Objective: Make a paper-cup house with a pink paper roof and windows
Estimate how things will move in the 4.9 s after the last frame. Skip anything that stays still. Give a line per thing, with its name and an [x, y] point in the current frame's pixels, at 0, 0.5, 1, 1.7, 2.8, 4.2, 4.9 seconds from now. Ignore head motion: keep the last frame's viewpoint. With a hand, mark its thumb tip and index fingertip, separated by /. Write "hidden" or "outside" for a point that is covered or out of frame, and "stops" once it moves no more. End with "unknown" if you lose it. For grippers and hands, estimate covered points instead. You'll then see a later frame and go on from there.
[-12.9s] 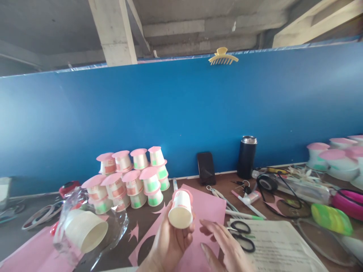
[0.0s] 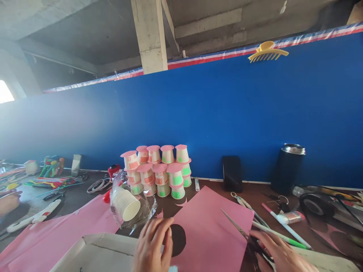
plain white paper cup: [129, 208] [130, 208] [130, 208] [210, 216] [208, 209] [230, 250] [208, 226]
left hand: [166, 231]/[173, 220] [127, 203]/[130, 203] [123, 205]/[130, 205] [191, 215]/[194, 212] [200, 215]/[196, 216] outside/[228, 219] [209, 219]/[205, 204]

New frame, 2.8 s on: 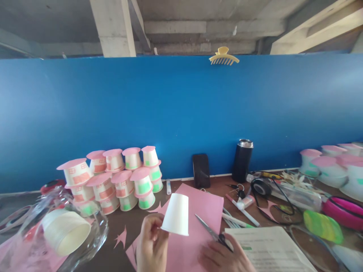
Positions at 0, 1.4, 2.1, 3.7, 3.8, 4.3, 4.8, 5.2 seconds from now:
plain white paper cup: [176, 215] [195, 258] [175, 236] [175, 237] [174, 237] [174, 254] outside outside
pink and white glue stick: [246, 202] [246, 202] [246, 202] [245, 203] [244, 203] [253, 194] [238, 204] [232, 212]
left hand: [168, 223]/[163, 226] outside/[196, 221] [177, 227]/[174, 209] [178, 231]/[173, 210] [178, 230]/[173, 210] [182, 257]/[181, 220] outside/[185, 242] outside/[186, 243]
right hand: [207, 261]/[201, 258] outside/[201, 266] [231, 229]/[227, 225] [239, 200]/[240, 197] [240, 200]/[241, 200] [250, 197]/[248, 193] [234, 206]/[239, 202] [229, 215]/[226, 210]

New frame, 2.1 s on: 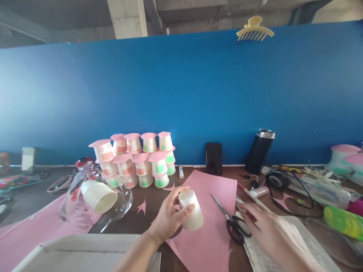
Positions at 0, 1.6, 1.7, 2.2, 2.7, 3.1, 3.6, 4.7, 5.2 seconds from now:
plain white paper cup: [191, 210] [191, 210] [191, 210] [191, 222] [193, 237] [192, 238] [191, 243] [196, 226] [202, 238]
pink and white glue stick: [259, 192] [258, 192] [257, 192] [269, 184] [253, 191] [245, 198] [240, 210] [233, 222] [237, 215]
left hand: [192, 204]/[189, 189] [193, 206]/[187, 190] [193, 206]/[187, 190] [197, 227]/[195, 199] [201, 253]/[199, 216] [200, 255]/[200, 217] [199, 265]/[201, 226] [206, 242]/[197, 200] [213, 262]/[204, 207]
right hand: [243, 213]/[238, 209] [253, 189]/[253, 187] [253, 189]/[254, 189] [266, 186]/[263, 183] [248, 193]/[253, 190] [243, 199]/[239, 196] [232, 207]/[230, 216] [226, 219]/[229, 224] [229, 214]/[233, 219]

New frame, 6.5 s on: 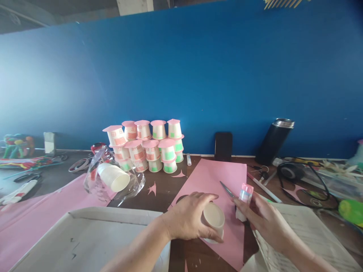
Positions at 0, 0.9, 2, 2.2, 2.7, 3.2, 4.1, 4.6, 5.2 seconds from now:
pink and white glue stick: [244, 201] [243, 202] [244, 202] [244, 202] [243, 202] [243, 203] [247, 199] [288, 181] [289, 192]
left hand: [229, 249]/[221, 197] [221, 217]/[219, 195] [224, 244]/[224, 201] [225, 244]/[225, 201] [224, 244]/[223, 199] [225, 247]/[223, 198] [224, 217]/[225, 200] [222, 210]/[221, 200] [227, 223]/[227, 208]
right hand: [235, 199]/[239, 204] [234, 200]/[244, 210] [234, 201]/[243, 209] [234, 200]/[242, 208] [234, 200]/[243, 210] [233, 200]/[242, 209] [244, 197]/[242, 206] [282, 175]/[275, 180] [284, 182]/[288, 179]

